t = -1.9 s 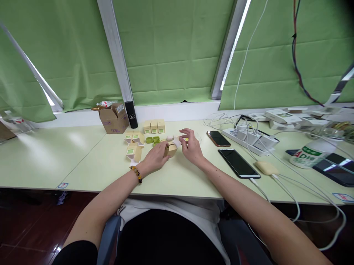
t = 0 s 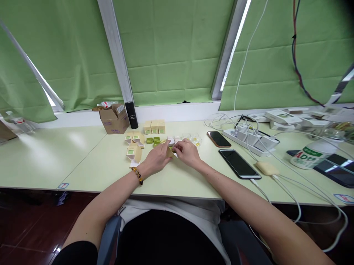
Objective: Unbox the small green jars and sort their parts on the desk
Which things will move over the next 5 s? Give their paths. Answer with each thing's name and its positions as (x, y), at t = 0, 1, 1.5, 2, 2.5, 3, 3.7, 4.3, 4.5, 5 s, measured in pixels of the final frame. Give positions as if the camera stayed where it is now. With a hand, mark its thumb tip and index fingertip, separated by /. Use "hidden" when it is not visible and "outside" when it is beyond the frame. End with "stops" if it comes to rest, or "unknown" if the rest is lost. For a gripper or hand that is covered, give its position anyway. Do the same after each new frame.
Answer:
small cream paper box: (170, 150) (168, 142) (170, 143) (170, 142) (160, 134) (158, 137) (160, 135) (162, 133) (168, 133) (176, 134)
green jar shell: (172, 149) (181, 143) (175, 159) (174, 154) (181, 150) (181, 145) (177, 147) (177, 151) stops
clear plastic jar cover: hidden (179, 147) (176, 163) (174, 157) (175, 150) (176, 151) (178, 152) (177, 155) stops
left hand: (171, 158)/(171, 141) (163, 149)/(167, 136) (163, 151)/(174, 141) (165, 149)/(171, 138) (157, 143)/(156, 128) (160, 140)/(153, 129) (156, 137)/(159, 133) (156, 135)/(162, 133) (162, 135)/(167, 132) (168, 138)/(168, 132)
right hand: (175, 148)/(175, 151) (184, 135)/(185, 140) (169, 153)/(173, 154) (171, 146)/(175, 149) (181, 151)/(179, 152) (178, 140)/(180, 143) (176, 142)/(175, 144) (175, 144)/(174, 144) (177, 138)/(173, 137) (179, 137)/(176, 138)

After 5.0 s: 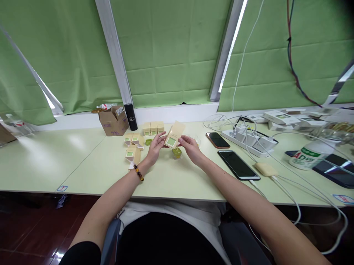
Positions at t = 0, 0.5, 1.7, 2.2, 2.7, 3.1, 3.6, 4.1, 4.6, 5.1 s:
small cream paper box: (174, 135) (172, 137) (173, 138) (174, 140) (176, 142) (177, 143) (173, 143) (161, 133) (113, 147) (122, 155)
left hand: (166, 140)/(167, 134) (171, 147)/(169, 134) (173, 147)/(169, 136) (173, 147)/(168, 137) (172, 148)/(169, 137) (173, 147)/(171, 144) (165, 144)/(163, 144) (156, 136)/(154, 137) (110, 150)/(105, 147) (121, 157)/(115, 153)
right hand: (178, 139)/(175, 140) (177, 139)/(175, 138) (177, 139)/(176, 138) (178, 138)/(175, 137) (177, 138)/(178, 137) (175, 141)/(178, 138) (181, 138)/(182, 137) (180, 139)/(181, 138) (179, 140)/(180, 139) (178, 141)/(179, 140)

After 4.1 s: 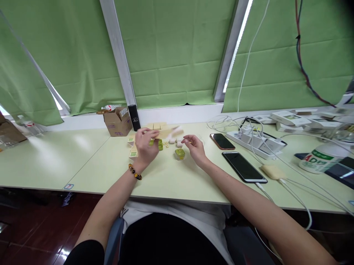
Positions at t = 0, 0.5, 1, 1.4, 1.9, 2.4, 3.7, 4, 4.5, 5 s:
small cream paper box: (165, 133) (117, 147) (126, 155) (126, 154) (130, 151) (125, 153) stops
green jar shell: (180, 153) (180, 153) (180, 153) (180, 153) (180, 153) (180, 153) (172, 146) (167, 140) (161, 141) (161, 142)
clear plastic jar cover: (180, 158) (180, 158) (180, 158) (180, 158) (180, 158) (180, 158) (176, 148) (176, 145) (177, 146) (181, 138)
left hand: (159, 137)/(157, 137) (114, 150)/(110, 147) (124, 157)/(119, 153) (130, 153)/(127, 145) (141, 159)/(140, 150) (171, 159)/(172, 146) (171, 143)/(171, 144) (165, 136)/(164, 139) (160, 136)/(160, 139) (160, 138)/(159, 141)
right hand: (184, 140)/(185, 139) (182, 140)/(183, 139) (182, 142)/(182, 140) (181, 142)/(182, 141) (182, 141)/(182, 140) (186, 142)/(185, 139) (172, 152)/(175, 145) (174, 149)/(177, 142) (183, 150)/(176, 150) (183, 142)/(185, 135)

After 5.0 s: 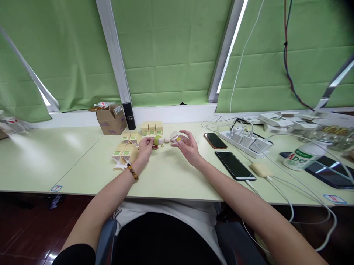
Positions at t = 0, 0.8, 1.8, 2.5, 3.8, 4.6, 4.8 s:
green jar shell: (156, 141) (157, 142) (161, 144) (171, 143) (171, 145) stops
clear plastic jar cover: (176, 138) (187, 143) (193, 144) stops
white inner jar pot: (161, 141) (162, 142) (165, 144) (171, 143) (168, 146) stops
left hand: (155, 137)/(154, 140) (157, 138)/(156, 141) (164, 144)/(161, 143) (165, 146)/(165, 141) (167, 148)/(170, 142) stops
right hand: (178, 141)/(180, 134) (190, 144)/(187, 146) (167, 151)/(168, 138) (170, 149)/(173, 140) (169, 146)/(165, 139) (171, 148)/(166, 145) (170, 148)/(166, 143)

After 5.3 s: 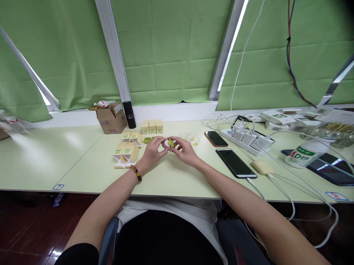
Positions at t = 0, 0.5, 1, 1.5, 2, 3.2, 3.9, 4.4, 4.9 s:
green jar shell: (171, 144) (174, 140) (176, 138) (184, 132) (184, 133) (173, 140) (171, 142) stops
white inner jar pot: (166, 144) (161, 137) (153, 133) (166, 138) hidden hidden hidden hidden hidden
left hand: (167, 146)/(168, 141) (163, 139)/(161, 136) (150, 130)/(153, 132) (167, 139)/(168, 135) (168, 141)/(168, 145) (167, 146)/(170, 136) (168, 142)/(169, 139) (167, 144)/(168, 140) (166, 144)/(168, 144)
right hand: (170, 148)/(167, 140) (174, 145)/(173, 136) (176, 141)/(177, 134) (182, 135)/(186, 129) (181, 135)/(185, 129) (174, 143)/(173, 134) (171, 147)/(173, 139) (170, 147)/(169, 138) (169, 149)/(168, 139)

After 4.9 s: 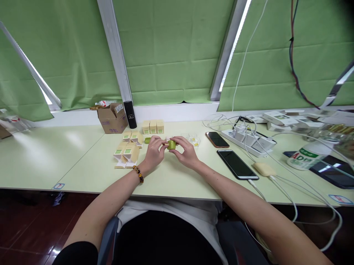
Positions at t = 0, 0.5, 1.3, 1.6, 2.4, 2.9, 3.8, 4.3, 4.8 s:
green jar shell: (171, 145) (172, 143) (169, 145) (169, 146) (170, 145) (169, 144) (152, 133) (150, 133) (149, 137)
left hand: (166, 144)/(168, 145) (168, 145)/(167, 138) (168, 150)/(170, 140) (169, 150)/(172, 142) (168, 148)/(172, 141) (167, 146)/(169, 139) (151, 130)/(151, 135) (147, 129)/(152, 135) (151, 138)/(148, 141)
right hand: (170, 149)/(169, 140) (173, 147)/(169, 138) (176, 147)/(170, 142) (174, 145)/(170, 146) (175, 145)/(173, 148) (174, 147)/(172, 150) (163, 143)/(161, 145) (163, 144)/(161, 145) (166, 142)/(161, 142)

